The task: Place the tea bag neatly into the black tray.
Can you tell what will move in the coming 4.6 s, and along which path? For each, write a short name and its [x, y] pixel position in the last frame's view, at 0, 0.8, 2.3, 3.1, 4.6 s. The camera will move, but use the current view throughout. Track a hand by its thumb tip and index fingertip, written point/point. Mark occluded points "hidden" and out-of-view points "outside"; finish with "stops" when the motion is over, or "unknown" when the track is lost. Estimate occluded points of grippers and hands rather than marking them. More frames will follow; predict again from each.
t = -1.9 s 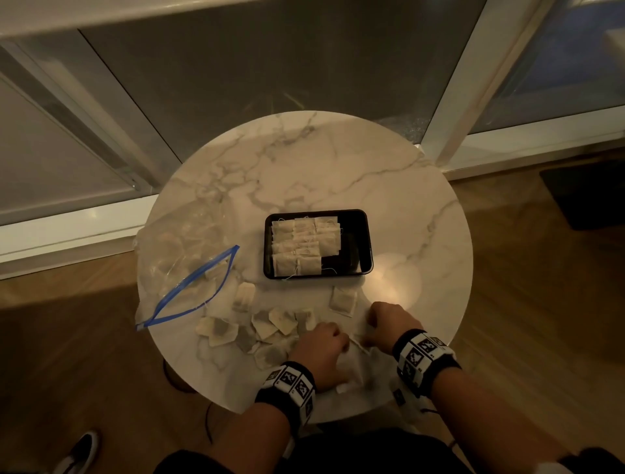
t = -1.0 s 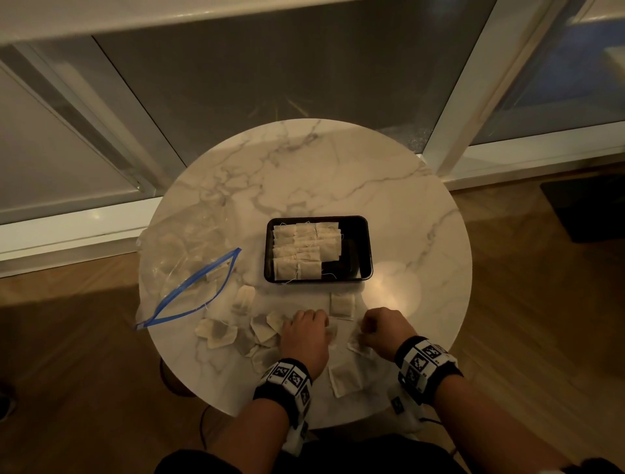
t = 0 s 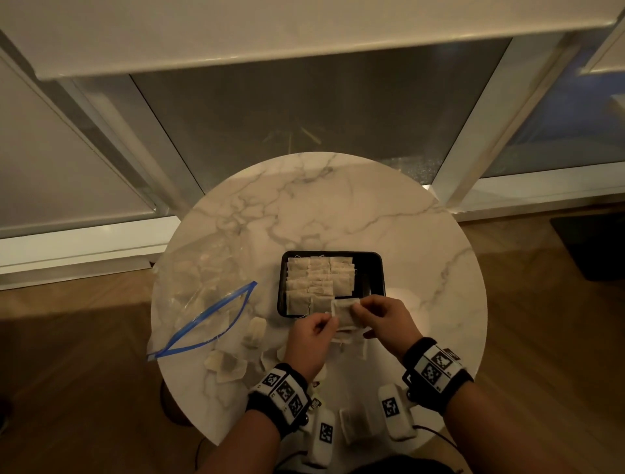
white tea bag: [346, 312] [349, 292] [332, 290] [328, 285] [328, 285]
white tea bag: [338, 333] [290, 304] [284, 313] [322, 305] [332, 298]
left hand: [335, 317]/[341, 321] [298, 317]/[296, 302] [287, 316]/[285, 306] [310, 310]/[306, 296] [290, 314]/[282, 298]
right hand: [354, 306]/[352, 309] [367, 292]/[358, 288] [345, 281]/[345, 278] [330, 311]/[331, 305] [346, 287]/[344, 287]

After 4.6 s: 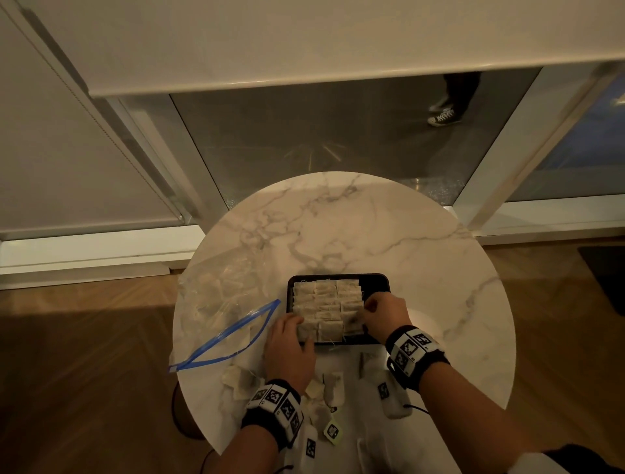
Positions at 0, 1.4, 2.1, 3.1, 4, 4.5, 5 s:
white tea bag: [371, 365] [390, 377] [377, 319] [348, 322] [350, 326] stops
white tea bag: [373, 454] [371, 425] [350, 381] [308, 351] [334, 330] [371, 288] [367, 290]
left hand: [310, 334]/[303, 317] [367, 430]/[368, 398] [356, 383]/[350, 387] [308, 350]/[308, 358] [333, 338]/[330, 333] [317, 340]/[321, 334] [313, 341]/[321, 336]
right hand: [368, 310]/[365, 310] [390, 378]/[393, 376] [391, 322]/[381, 319] [360, 320]/[354, 317] [340, 332]/[337, 334] [374, 284]/[378, 287] [373, 285]/[370, 283]

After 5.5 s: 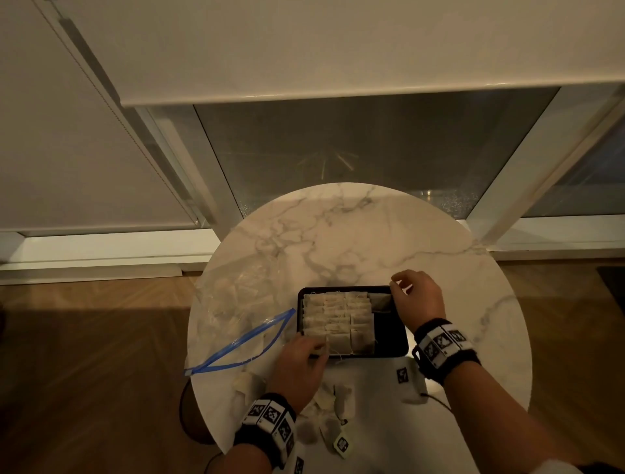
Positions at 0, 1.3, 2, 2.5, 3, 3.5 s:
clear bag with blue zip: [240, 318] [245, 301] [239, 307] [227, 294] [228, 295] [239, 295]
left hand: [327, 352]/[329, 344] [191, 339]/[213, 309] [202, 350]/[223, 323] [196, 358]/[221, 321] [211, 348]/[224, 309] [220, 346]/[227, 312]
right hand: [394, 283]/[392, 281] [237, 335]/[237, 317] [236, 336]/[242, 330] [239, 314]/[247, 303] [234, 315]/[244, 309] [236, 323]/[235, 319]

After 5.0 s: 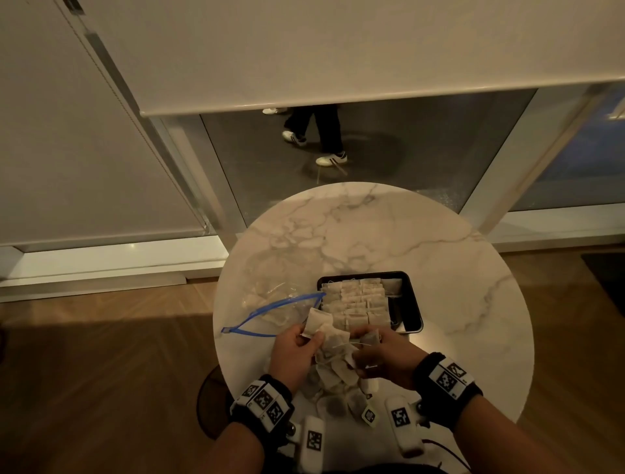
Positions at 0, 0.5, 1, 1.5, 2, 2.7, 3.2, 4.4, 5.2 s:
white tea bag: [366, 339] [361, 360] [346, 365] [350, 363] [364, 342] [398, 288] [391, 283] stops
white tea bag: [318, 324] [313, 343] [296, 343] [280, 342] [282, 337] [303, 320] [307, 318] [313, 319] [318, 320]
left hand: [322, 333]/[321, 328] [318, 351]/[317, 349] [297, 348]/[301, 348] [280, 345]/[288, 353] [282, 345]/[289, 348] [303, 327]/[309, 324] [307, 324]/[314, 320] [311, 326]/[319, 321] [318, 326]/[323, 322]
right hand: [355, 362]/[345, 342] [352, 371]/[350, 364] [358, 367]/[355, 363] [358, 358]/[356, 362] [371, 345]/[368, 341] [415, 286]/[404, 282] [388, 291]/[395, 287] [404, 285]/[397, 284] [396, 279]/[394, 272]

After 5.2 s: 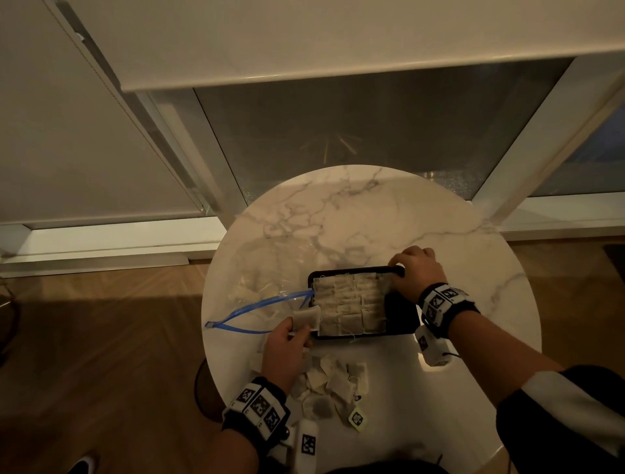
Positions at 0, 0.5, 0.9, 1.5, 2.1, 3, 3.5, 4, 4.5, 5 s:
white tea bag: [306, 319] [339, 303] [390, 291] [390, 287] [385, 289] [386, 297] [386, 297] [386, 297] hidden hidden
white tea bag: hidden hidden hidden hidden hidden [338, 382] [338, 370] [335, 325] [337, 315] [393, 297]
left hand: [305, 325]/[311, 321] [344, 313]/[346, 306] [324, 323]/[325, 319] [316, 329]/[317, 325] [312, 326]/[314, 323] [326, 376]/[327, 367] [326, 354]/[329, 350] [332, 323]/[331, 315] [324, 310]/[324, 303] [310, 319]/[310, 315]
right hand: [394, 276]/[392, 268] [351, 311]/[349, 309] [401, 293]/[399, 292] [393, 289]/[397, 282] [391, 290]/[390, 279] [338, 392]/[350, 384] [350, 371]/[354, 372] [348, 328]/[348, 333] [348, 313]/[349, 314] [407, 293]/[403, 290]

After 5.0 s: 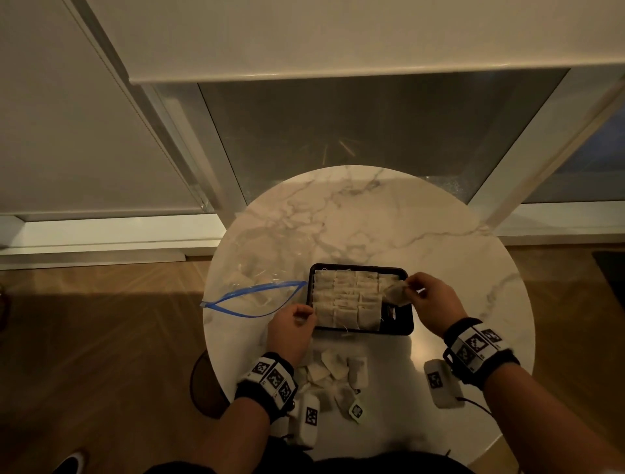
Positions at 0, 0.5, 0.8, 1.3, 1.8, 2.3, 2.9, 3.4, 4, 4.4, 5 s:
white tea bag: [395, 293] [392, 295] [386, 289] [385, 287] [391, 293] [390, 301] [387, 303] [387, 303] [387, 303] [387, 303] hidden
pile of loose tea bags: [332, 380] [332, 380] [332, 380] [332, 380] [332, 380] [332, 380] [290, 368] [295, 369] [287, 376] [231, 378] [231, 378]
left hand: [313, 313]/[314, 309] [312, 321]/[311, 314] [312, 318]/[310, 311] [311, 321]/[311, 311] [299, 319]/[301, 311] [269, 318]/[274, 312] [268, 354]/[270, 341] [292, 385]/[302, 366] [273, 371]/[276, 354] [226, 347]/[230, 331] [214, 303]/[217, 281]
right hand: [408, 289]/[405, 287] [399, 296]/[396, 293] [385, 293]/[393, 290] [389, 293]/[389, 288] [406, 293]/[404, 283] [394, 305]/[399, 298] [329, 378]/[331, 359] [317, 399]/[314, 383] [347, 394]/[363, 372] [324, 379]/[323, 367] [260, 308]/[273, 293]

